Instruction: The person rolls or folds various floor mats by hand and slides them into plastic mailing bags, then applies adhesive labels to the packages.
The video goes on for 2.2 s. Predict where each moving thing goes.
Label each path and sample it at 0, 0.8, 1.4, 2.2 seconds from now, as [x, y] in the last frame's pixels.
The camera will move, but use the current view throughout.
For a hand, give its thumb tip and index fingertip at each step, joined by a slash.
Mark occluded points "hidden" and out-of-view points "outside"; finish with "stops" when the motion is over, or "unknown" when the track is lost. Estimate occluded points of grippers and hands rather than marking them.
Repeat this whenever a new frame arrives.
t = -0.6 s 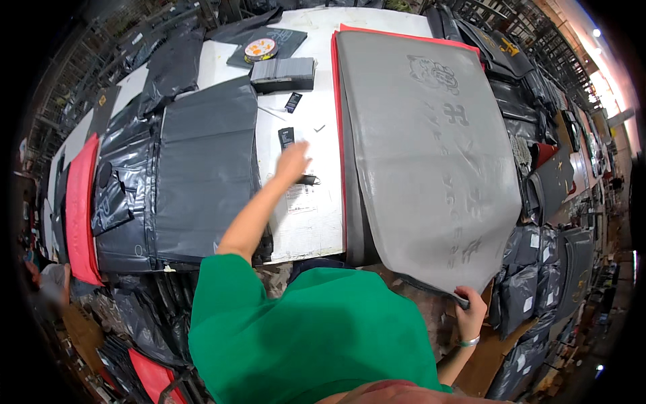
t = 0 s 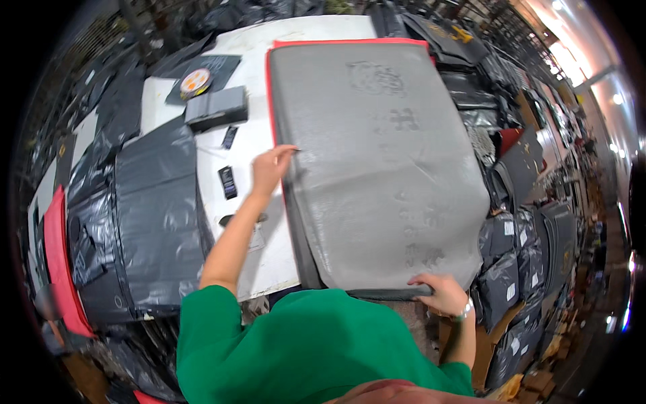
gray floor mat with yellow SAFE ACCESS lettering: [382, 170] [439, 153] [431, 150] [375, 182]
left hand: [292, 154]/[296, 149] [430, 164]/[438, 145] [413, 141]/[417, 125] [321, 190]/[316, 196]
right hand: [418, 296]/[415, 281] [505, 272]/[508, 274] [423, 280]/[409, 284] [412, 325]/[409, 328]

